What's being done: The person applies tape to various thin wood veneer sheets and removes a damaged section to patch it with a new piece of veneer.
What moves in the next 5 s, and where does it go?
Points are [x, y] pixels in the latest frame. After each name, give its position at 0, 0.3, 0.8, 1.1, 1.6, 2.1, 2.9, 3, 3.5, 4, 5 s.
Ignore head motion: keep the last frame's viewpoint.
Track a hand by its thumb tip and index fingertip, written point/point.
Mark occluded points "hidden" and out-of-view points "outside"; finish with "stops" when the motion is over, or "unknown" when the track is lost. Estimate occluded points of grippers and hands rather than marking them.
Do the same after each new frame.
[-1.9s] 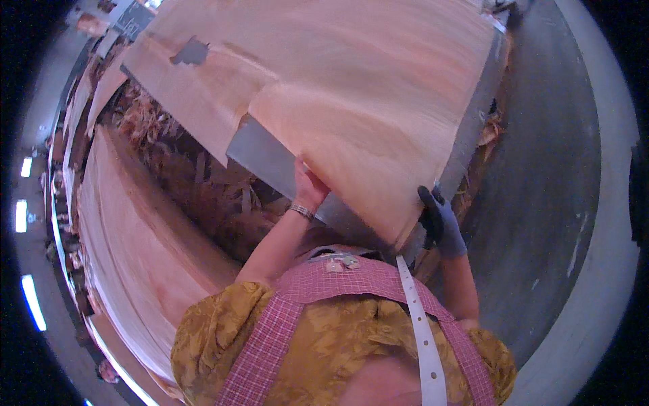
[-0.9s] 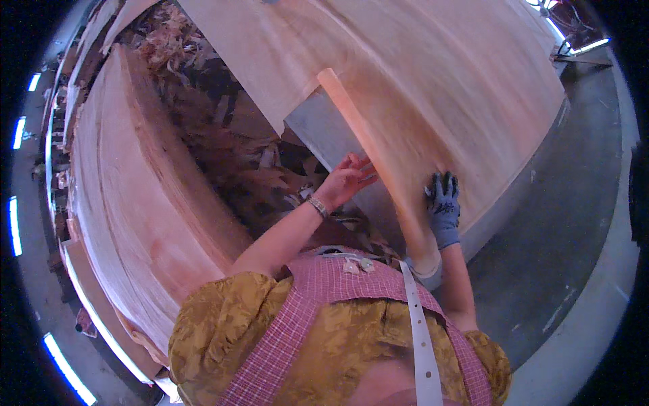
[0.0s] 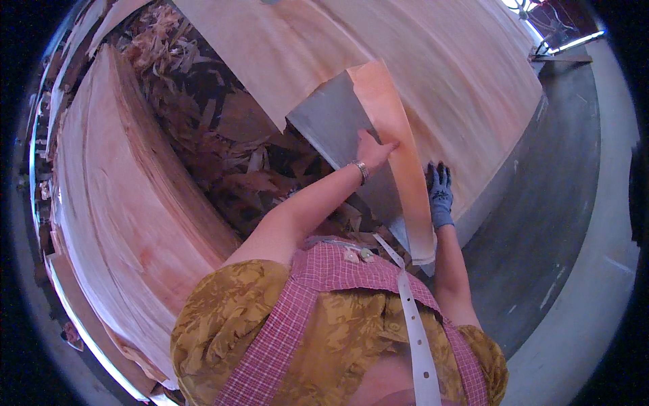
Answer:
large veneer sheet with a hole: [406, 81] [413, 88] [417, 95] [414, 91] [404, 95] [385, 96] [347, 76] [343, 76] [358, 82] [340, 50] [340, 50]
white perforated tape strip: [415, 325] [415, 325] [415, 325] [415, 325] [415, 325] [402, 326] [394, 164] [385, 155] [347, 142] [336, 146] [368, 172]
small utility knife: hidden hidden [413, 200] [405, 195] [418, 224] [449, 304] [370, 135] [364, 120] [349, 131] [345, 138] [372, 95]
left hand: [396, 145]/[372, 130] [390, 153]/[369, 120] [362, 160]/[349, 148] [371, 144]/[364, 144] [350, 151]/[347, 152] [323, 166]/[321, 174] [283, 122]/[280, 130] [284, 122]/[282, 131] [295, 128]/[295, 133] [299, 136]/[301, 118] [323, 121]/[330, 101]
right hand: [427, 182]/[432, 165] [429, 179]/[435, 165] [399, 190]/[419, 173] [392, 192]/[404, 175] [387, 206]/[393, 192] [414, 315]/[388, 293] [344, 129]/[339, 132] [339, 118]/[335, 122] [333, 131]/[329, 133] [329, 140]/[327, 145] [359, 98]/[360, 101]

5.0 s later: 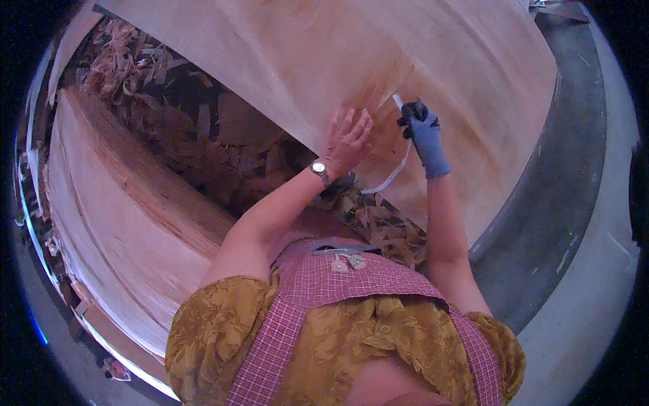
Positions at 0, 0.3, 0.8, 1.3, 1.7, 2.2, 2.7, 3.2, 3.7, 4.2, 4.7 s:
large veneer sheet with a hole: [380, 66] [380, 66] [380, 66] [380, 66] [380, 66] [380, 66] [380, 66] [380, 66] [380, 66] [388, 71] [361, 72]
white perforated tape strip: [401, 167] [405, 167] [391, 176] [382, 169] [388, 193] [384, 200] [379, 211] [369, 184] [370, 174] [234, 208] [254, 223]
small utility knife: [417, 108] [417, 95] [429, 143] [426, 196] [435, 226] [453, 255] [413, 238] [390, 227] hidden hidden hidden
left hand: [366, 143]/[372, 120] [389, 107]/[404, 89] [388, 111]/[401, 95] [398, 138]/[411, 117] [396, 135]/[408, 116] [398, 134]/[410, 113] [398, 235]/[397, 224] [353, 197]/[348, 198] [304, 139]/[306, 145] [201, 274]/[202, 249] [232, 237]/[229, 226]
right hand: [403, 112]/[403, 115] [407, 97]/[415, 96] [413, 139]/[411, 137] [429, 177]/[425, 175] [432, 213]/[429, 214] [453, 249]/[452, 245] [410, 243]/[421, 221] [390, 230]/[387, 215] [415, 221]/[413, 217] [461, 170]/[472, 161] [473, 165]/[483, 155]

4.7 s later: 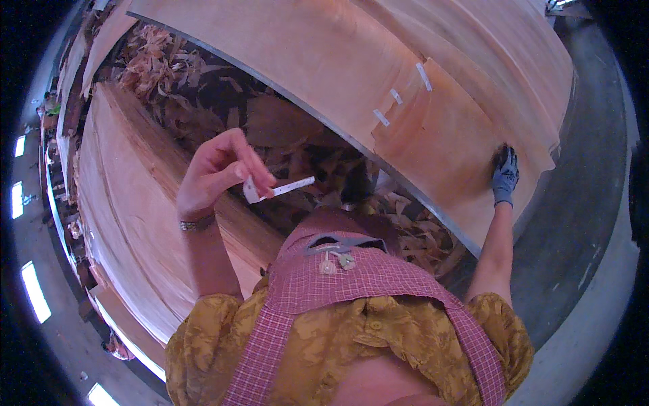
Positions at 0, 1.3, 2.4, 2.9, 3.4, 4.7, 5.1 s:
large veneer sheet with a hole: [385, 66] [407, 83] [407, 83] [407, 83] [407, 83] [407, 83] outside
white perforated tape strip: [276, 190] [372, 141] [391, 147] [396, 148] [410, 133] [206, 153] [195, 158]
small utility knife: hidden hidden [432, 166] [444, 167] [454, 134] hidden hidden
left hand: [247, 166]/[247, 164] [342, 122]/[340, 127] [374, 156]/[362, 138] [374, 156]/[369, 141] [378, 160]/[372, 142] [201, 128]/[204, 109] [265, 63]/[257, 41]
right hand: [499, 156]/[508, 146] [427, 178]/[422, 165] [432, 169]/[426, 159] [436, 166]/[430, 158] [444, 135]/[438, 126] [163, 148]/[155, 140] [83, 141]/[84, 156]

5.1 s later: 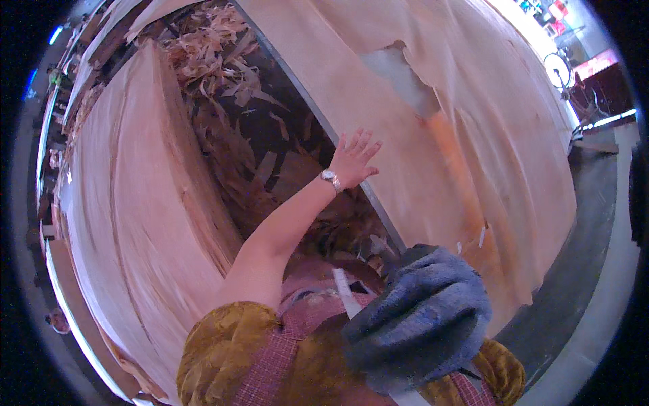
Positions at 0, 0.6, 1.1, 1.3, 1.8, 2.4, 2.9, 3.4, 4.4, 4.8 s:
large veneer sheet with a hole: [446, 137] [426, 149] [403, 118] [394, 119] [391, 121] [377, 43] stops
white perforated tape strip: [347, 294] [345, 287] [373, 303] stops
small torn veneer piece: [299, 178] [299, 178] [299, 178] [299, 178] [299, 178] [299, 178] [303, 193] [307, 181] [242, 73] [238, 131]
left hand: [376, 171]/[380, 145] [359, 178]/[368, 153] [340, 73]/[332, 54] [337, 73]/[329, 54] [327, 61]/[320, 45] [297, 189]/[293, 192] [332, 202]/[330, 204] [338, 202]/[335, 202] [202, 55]/[199, 61] [225, 130]/[229, 127]
right hand: [421, 370]/[381, 370] [435, 313]/[403, 289] [439, 212]/[455, 207] [437, 221]/[452, 214] [443, 228]/[456, 222] [367, 119]/[365, 105] [366, 131]/[370, 109] [385, 111]/[382, 102] [316, 129]/[313, 117] [286, 120]/[285, 109]

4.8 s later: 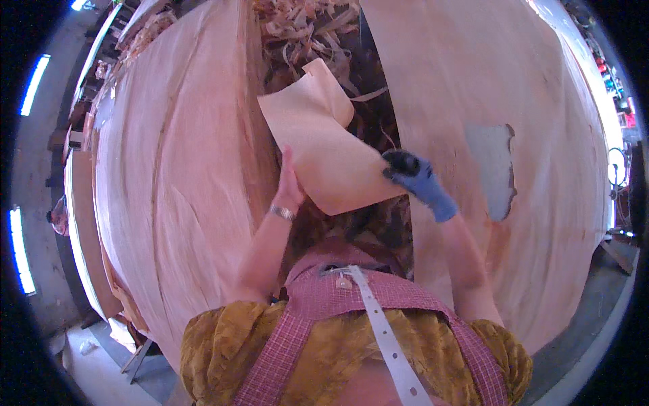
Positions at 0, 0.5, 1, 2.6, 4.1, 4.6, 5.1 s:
small utility knife: hidden hidden hidden hidden [464, 321] [454, 351] hidden
small torn veneer piece: [322, 144] [322, 155] [335, 62] [550, 346] [535, 209] [533, 225] [531, 208]
left hand: [316, 153]/[319, 148] [314, 180]/[317, 175] [301, 84]/[300, 82] [521, 241]/[512, 239] [483, 283]/[500, 293] [486, 291]/[489, 293] [512, 201]/[509, 193]
right hand: [388, 174]/[388, 157] [335, 132]/[346, 120] [380, 44]/[381, 46] unknown

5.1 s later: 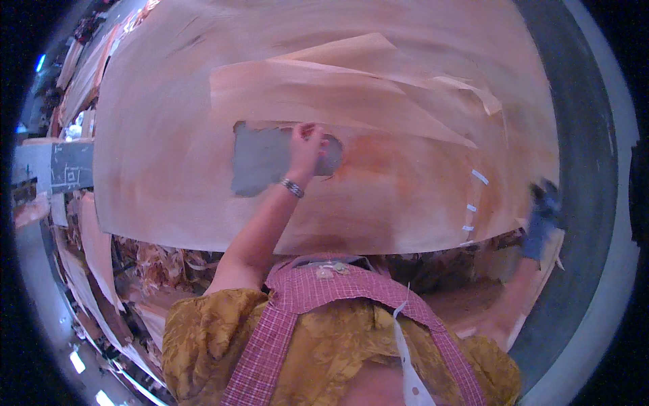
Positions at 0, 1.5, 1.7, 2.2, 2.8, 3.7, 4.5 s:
white perforated tape strip: [404, 350] [404, 350] [404, 350] [404, 350] [404, 350] [404, 350] [393, 338]
small utility knife: hidden [375, 145] [372, 117] [341, 94] [344, 118] [300, 75] [311, 288]
small torn veneer piece: [335, 91] [291, 153] [291, 152] [277, 160] [267, 162] [263, 148] [287, 156]
left hand: [320, 131]/[314, 127] [228, 193]/[231, 190] [227, 192]/[230, 189] [223, 201]/[224, 198] [225, 200]/[226, 197] [225, 198]/[226, 196] [215, 207]/[211, 207]
right hand: [529, 191]/[531, 181] [363, 146]/[366, 131] [357, 119]/[359, 109] [321, 89]/[322, 76] [329, 123]/[337, 106] [287, 86]/[288, 69] [276, 298]/[253, 270]

